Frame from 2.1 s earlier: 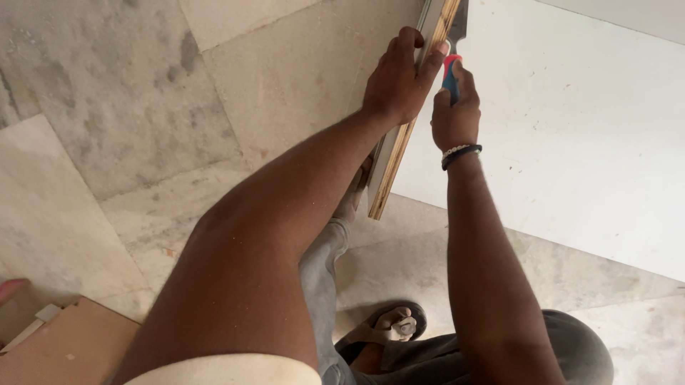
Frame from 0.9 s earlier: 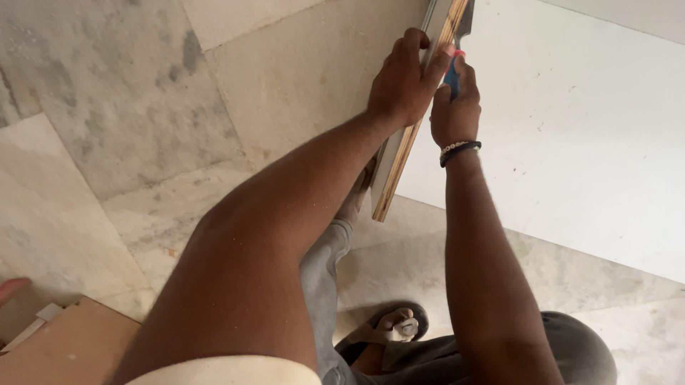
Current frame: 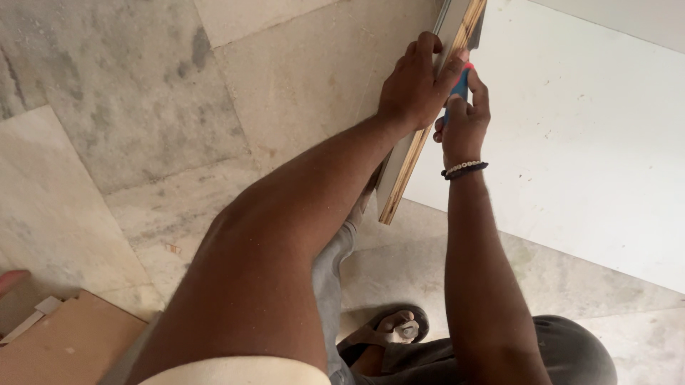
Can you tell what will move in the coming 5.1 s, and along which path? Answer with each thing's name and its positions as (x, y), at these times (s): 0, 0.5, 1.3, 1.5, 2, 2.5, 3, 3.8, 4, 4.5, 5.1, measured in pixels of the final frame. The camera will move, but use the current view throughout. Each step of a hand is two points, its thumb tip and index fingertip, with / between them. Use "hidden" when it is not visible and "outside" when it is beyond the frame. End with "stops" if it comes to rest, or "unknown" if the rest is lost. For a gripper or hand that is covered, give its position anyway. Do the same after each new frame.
chisel with blue and red handle: (468, 65) (467, 58) (469, 58) (470, 53) (466, 62) (466, 59) (467, 59) (473, 53) (467, 61) (464, 55) (468, 59)
right hand: (457, 100)/(468, 72) (455, 90)/(464, 65) (457, 86)/(468, 54) (448, 70)/(463, 57) (453, 95)/(462, 68) (446, 73)/(460, 64) (448, 88)/(462, 67) (469, 85)/(478, 60) (460, 95)/(472, 69) (435, 71)/(460, 61) (454, 88)/(468, 66)

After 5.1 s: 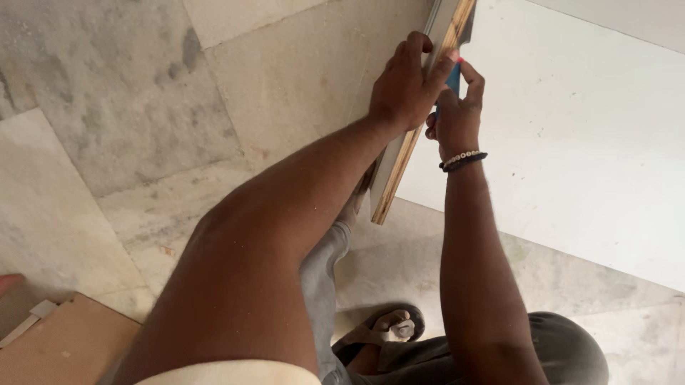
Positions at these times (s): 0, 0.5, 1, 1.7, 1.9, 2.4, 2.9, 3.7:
chisel with blue and red handle: (459, 59) (458, 56) (462, 55) (460, 54) (458, 55) (509, 170) (521, 202) (538, 204)
left hand: (453, 59)/(426, 47) (453, 60)/(425, 46) (451, 58)/(425, 46) (450, 56)/(424, 44) (451, 58)/(424, 45) (451, 60)/(424, 38) (534, 100)/(499, 93) (482, 34)/(456, 29)
right hand: (445, 88)/(460, 66) (444, 85)/(458, 65) (448, 84)/(460, 62) (446, 81)/(459, 62) (441, 66)/(456, 57) (497, 207)/(517, 176) (514, 255)/(534, 217) (540, 260)/(550, 214)

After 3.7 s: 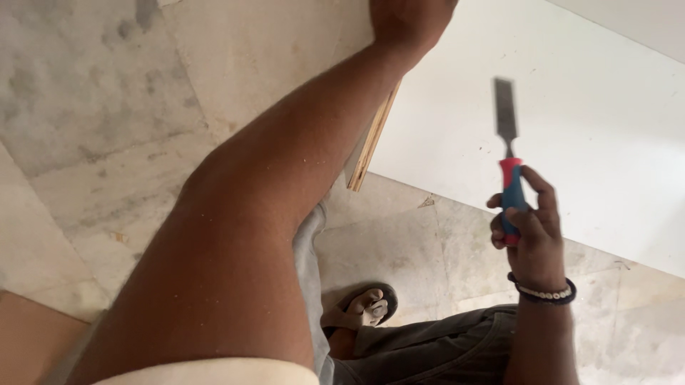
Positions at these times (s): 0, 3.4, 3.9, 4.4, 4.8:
chisel with blue and red handle: (511, 158) outside outside outside outside
left hand: outside (435, 12)/outside (433, 13)/outside (434, 15)/(411, 2) (435, 13)/outside
right hand: (513, 211)/(521, 169) outside unknown

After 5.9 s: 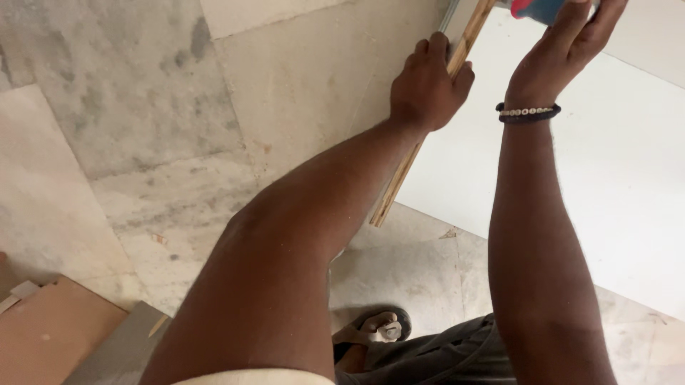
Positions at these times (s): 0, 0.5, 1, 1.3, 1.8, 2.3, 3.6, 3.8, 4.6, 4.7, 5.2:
chisel with blue and red handle: (517, 7) outside (497, 5) (509, 32) (470, 87) hidden (466, 69) (471, 59) (472, 53) (473, 55) (468, 71)
left hand: (466, 67)/(444, 49) (468, 68)/(443, 44) (468, 71)/(445, 47) (471, 71)/(446, 47) (469, 69)/(445, 45) (468, 71)/(443, 49) (478, 63)/(446, 51) (479, 61)/(445, 50) (484, 60)/(446, 49) stops
right hand: outside outside outside/(527, 1) (565, 36)/(540, 51) (463, 136)/(478, 108) (440, 96)/(449, 80) (464, 99)/(461, 83) (465, 79)/(466, 78) (463, 79)/(462, 79) (466, 81)/(464, 78) (464, 91)/(461, 85)

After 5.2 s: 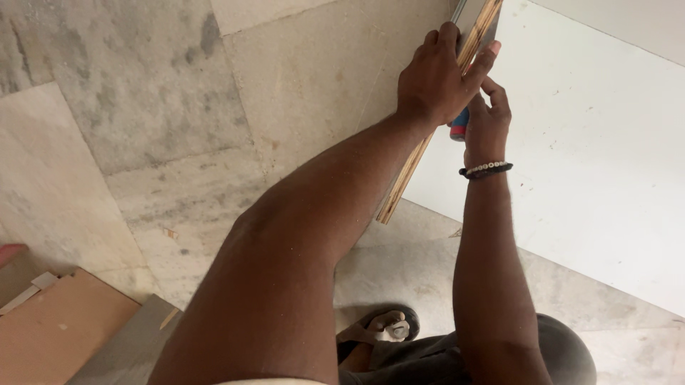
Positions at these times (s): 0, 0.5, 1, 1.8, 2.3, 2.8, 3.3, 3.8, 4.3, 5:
chisel with blue and red handle: (479, 66) (480, 60) (474, 64) (475, 63) (475, 62) (471, 70) (492, 106) (411, 201) (401, 200) (404, 198)
left hand: (496, 54)/(457, 42) (497, 53)/(455, 44) (497, 55)/(458, 44) (495, 57)/(457, 43) (496, 55)/(457, 46) (496, 55)/(457, 44) (498, 56)/(457, 42) (486, 52)/(454, 31) (481, 55)/(457, 60) (483, 57)/(460, 68)
right hand: (474, 87)/(472, 81) (468, 69)/(468, 72) (474, 92)/(466, 85) (467, 86)/(471, 71) (468, 84)/(461, 78) (478, 100)/(467, 75) (489, 141)/(497, 115) (398, 243)/(415, 215) (384, 236)/(398, 211) (386, 235)/(395, 211)

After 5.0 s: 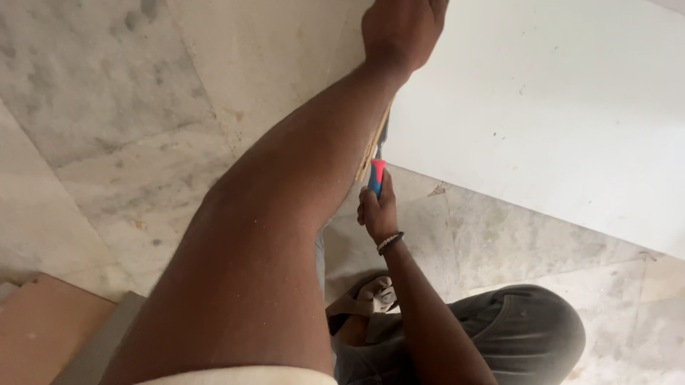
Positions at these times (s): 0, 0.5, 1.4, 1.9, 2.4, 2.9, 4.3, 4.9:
chisel with blue and red handle: (379, 158) (381, 154) (372, 198) (394, 202) (371, 204) (369, 199) (377, 217) (367, 215)
left hand: outside/(422, 9) (438, 3)/(419, 29) (413, 69)/(394, 41) (419, 64)/(392, 54) stops
right hand: (365, 198)/(372, 174) (374, 179)/(373, 163) (368, 210)/(361, 211) (388, 229)/(398, 200) (364, 228)/(379, 204) (359, 224)/(377, 201) (367, 233)/(384, 226) (359, 233)/(373, 208)

